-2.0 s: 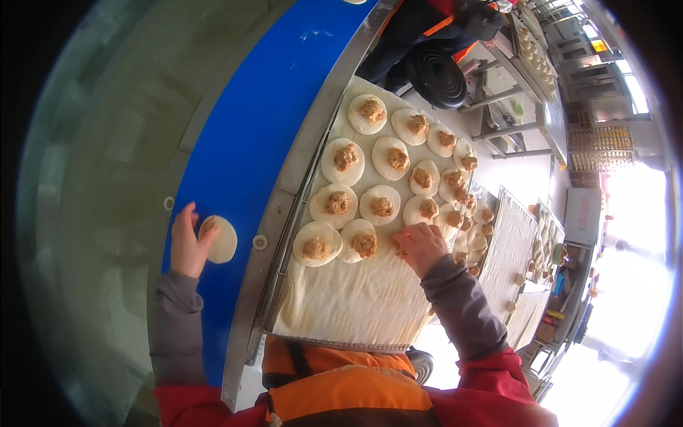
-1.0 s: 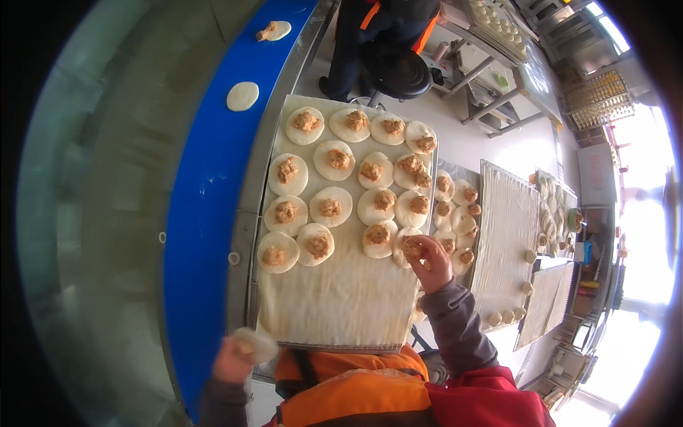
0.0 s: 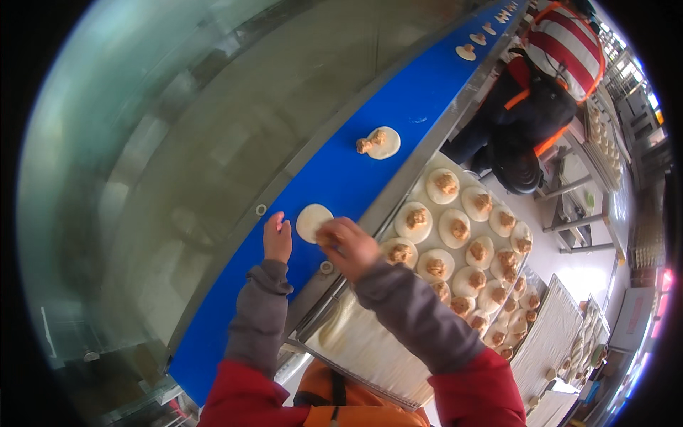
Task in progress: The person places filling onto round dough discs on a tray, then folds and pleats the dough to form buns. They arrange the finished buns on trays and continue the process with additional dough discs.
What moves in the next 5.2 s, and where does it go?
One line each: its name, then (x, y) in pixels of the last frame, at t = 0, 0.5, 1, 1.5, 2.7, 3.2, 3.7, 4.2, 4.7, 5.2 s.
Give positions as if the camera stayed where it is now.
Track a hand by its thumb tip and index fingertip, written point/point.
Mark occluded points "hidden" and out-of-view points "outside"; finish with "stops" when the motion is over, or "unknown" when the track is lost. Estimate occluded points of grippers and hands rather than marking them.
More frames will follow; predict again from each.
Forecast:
round dough disc: (314, 223) (267, 271) (244, 321) (259, 342) (442, 336) (442, 336) (442, 336) (442, 336) (414, 330) (444, 338)
lump of brown filling: (327, 239) (273, 277) hidden hidden (440, 335) (440, 335) (440, 335) (429, 334) (417, 332) (441, 336)
dough disc with filling: (382, 142) (322, 197) (283, 246) (337, 338) (458, 354) stops
dough disc with filling: (465, 51) (465, 51) (465, 51) (465, 51) (330, 219) (274, 275) (246, 323) (362, 338) (374, 284) (385, 320)
dough disc with filling: (478, 38) (478, 38) (478, 38) (478, 38) (478, 38) (324, 208) (276, 277) (409, 331) stops
round dough disc: hidden hidden hidden hidden hidden hidden hidden (446, 107) (446, 107) (373, 169)
lump of brown filling: hidden hidden hidden hidden hidden hidden hidden (455, 94) (455, 94) (394, 145)
left hand: (289, 220)/(284, 215) (280, 277)/(265, 268) (247, 325)/(236, 317) (243, 333)/(253, 329) (336, 216)/(332, 200) (271, 270)/(268, 254) (240, 331)/(235, 314) (365, 343)/(364, 323) (376, 297)/(381, 277) (386, 154)/(389, 138)
right hand: (330, 253)/(326, 237) (317, 187)/(337, 169) (285, 254)/(291, 239) (327, 344)/(332, 328) (412, 209)/(414, 195) (318, 199)/(336, 188) (269, 295)/(268, 269) (402, 334)/(412, 316) (423, 328)/(428, 313) (406, 245)/(401, 231)

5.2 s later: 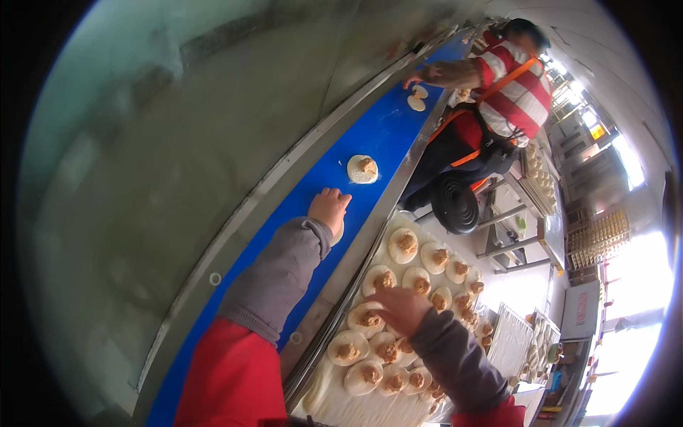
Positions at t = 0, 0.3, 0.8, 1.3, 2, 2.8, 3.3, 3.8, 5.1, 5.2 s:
round dough disc: (334, 232) (303, 258) (264, 321) (275, 384) (322, 378) (319, 390) stops
lump of brown filling: (369, 219) (327, 260) (262, 319) (274, 388) (326, 381) (321, 392) stops
dough disc with filling: (363, 169) (363, 169) (302, 244) (369, 390) (411, 407) outside stops
plain dough disc: hidden hidden hidden hidden (376, 203) (301, 277) (277, 328) (513, 399) hidden hidden
plain dough disc: hidden hidden hidden hidden (430, 159) (430, 159) (338, 241) (532, 408) hidden hidden
left hand: (342, 212)/(346, 195) (305, 261)/(312, 246) (264, 323)/(256, 304) (275, 392)/(272, 373) (320, 371)/(320, 353) (295, 271)/(289, 260) (226, 307)/(233, 298) (458, 393)/(466, 374) outside/(227, 416) (249, 420)/(243, 408)
right hand: (379, 310)/(373, 297) (369, 213)/(368, 206) (293, 241)/(311, 223) (353, 402)/(355, 370) (404, 415)/(418, 398) (363, 248)/(363, 233) (294, 231)/(304, 217) (452, 389)/(447, 374) outside outside

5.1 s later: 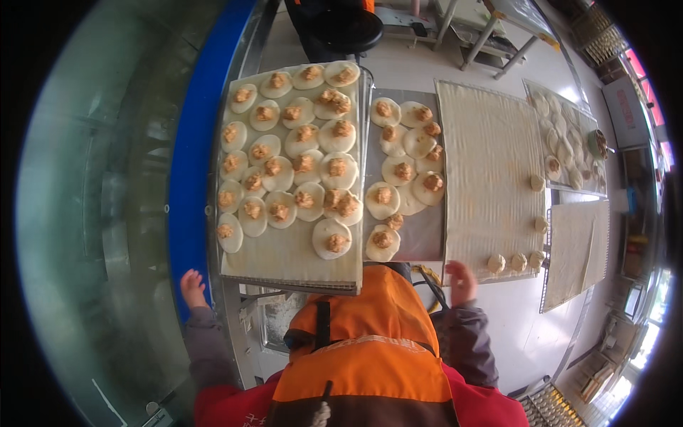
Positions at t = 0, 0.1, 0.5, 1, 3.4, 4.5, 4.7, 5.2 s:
cloth-lined wire tray of filled dough discs: (291, 171) (291, 171) (301, 167) (297, 171) (344, 176) (549, 237) (546, 234) (544, 232)
left hand: (192, 275)/(190, 270) (204, 270)/(202, 263) (224, 262)/(221, 254) (217, 262)/(217, 259) (221, 224)/(227, 228) (530, 178)/(520, 179) (524, 175)/(515, 174) (522, 170)/(514, 169)
right hand: (451, 271)/(448, 263) (406, 266)/(405, 257) (370, 259)/(372, 254) (370, 264)/(371, 261) (379, 290)/(392, 285) (523, 317)/(515, 312) (524, 312)/(516, 307) (526, 308)/(520, 301)

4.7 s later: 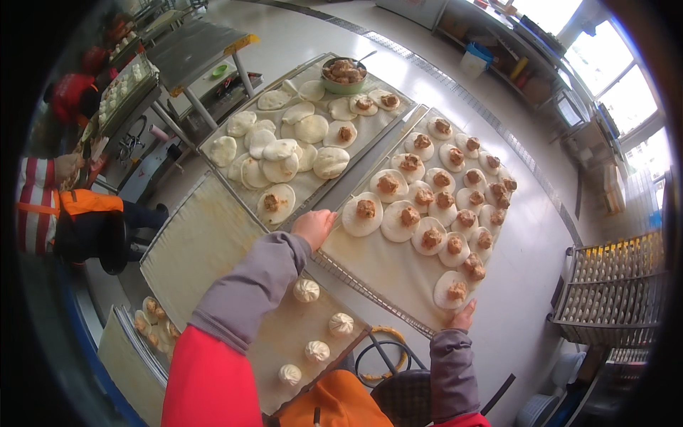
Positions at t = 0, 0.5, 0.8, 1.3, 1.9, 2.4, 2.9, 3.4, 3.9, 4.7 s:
cloth-lined wire tray of filled dough discs: (422, 219) (416, 220) (429, 222) (324, 264) (217, 301) (218, 294) (224, 291) (220, 295) (226, 293) (225, 291)
pleated white bun: (272, 259) (272, 259) (272, 259) (272, 259) (272, 259) (272, 259) (272, 259) (288, 262) (301, 341) (301, 341)
pleated white bun: (306, 289) (306, 289) (306, 289) (306, 289) (306, 289) (306, 289) (306, 289) (306, 289) (328, 286) (277, 362)
pleated white bun: (340, 325) (340, 325) (340, 325) (340, 325) (340, 325) (340, 325) (340, 325) (340, 325) (340, 325) (358, 317)
left hand: (335, 215)/(327, 222) (330, 211)/(324, 216) (340, 224)/(334, 233) (225, 355)/(228, 364) (208, 397)/(217, 398) (209, 389)/(216, 388) (214, 392)/(224, 391) stops
right hand: (475, 300)/(465, 296) (472, 295)/(462, 289) (496, 295)/(482, 291) (481, 340)/(456, 323) (329, 310)/(327, 297) (298, 288)/(306, 293) (307, 277)/(313, 269) (297, 275)/(285, 256) (339, 290)/(324, 273) (364, 323)/(344, 314)

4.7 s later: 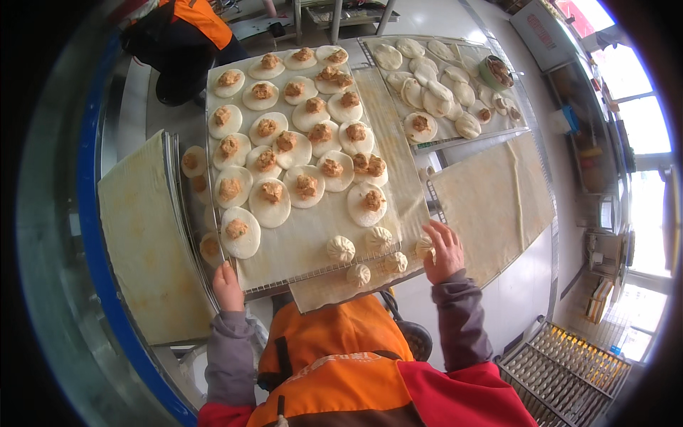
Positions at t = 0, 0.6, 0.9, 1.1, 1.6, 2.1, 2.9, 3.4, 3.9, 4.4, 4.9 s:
cloth-lined wire tray of filled dough discs: (299, 160) (301, 158) (302, 161) (301, 160) (300, 161) (310, 161) (307, 165) (309, 158) (340, 186) (336, 187) (298, 166)
pleated white bun: (426, 247) (312, 264) stops
pleated white bun: (396, 263) (396, 263) (396, 263) (403, 266) (272, 283) (332, 313) stops
pleated white bun: (359, 274) (359, 274) (359, 274) (359, 274) (359, 274) (370, 281) (412, 221) (448, 255) stops
left hand: (225, 263)/(232, 266) (232, 265)/(239, 268) (232, 262)/(240, 264) (233, 262)/(241, 267) (242, 265)/(247, 269) (241, 267)/(248, 270) (237, 270)/(246, 276) (248, 283)/(256, 292) (300, 309)/(298, 316) (302, 298)/(298, 303) (249, 308)/(245, 308)
right hand: (426, 255)/(418, 237) (325, 276)/(307, 262) (401, 280)/(403, 261) (405, 270)/(414, 255) (293, 292)/(284, 273) (366, 287)/(374, 268) (421, 202)/(413, 194) (403, 178)/(392, 177) (445, 218)/(432, 213) (443, 215)/(438, 214) (471, 182)/(470, 177)

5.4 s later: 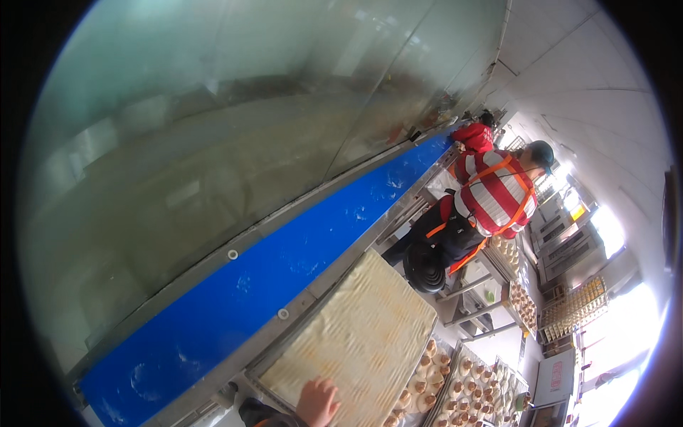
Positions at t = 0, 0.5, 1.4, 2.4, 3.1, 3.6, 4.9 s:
left hand: (333, 401)/(333, 387) (297, 378)/(300, 361) (357, 419)/(369, 412) outside/(417, 425) outside/(427, 426) outside outside
right hand: (420, 399)/(422, 393) (382, 387)/(382, 381) outside outside outside outside outside

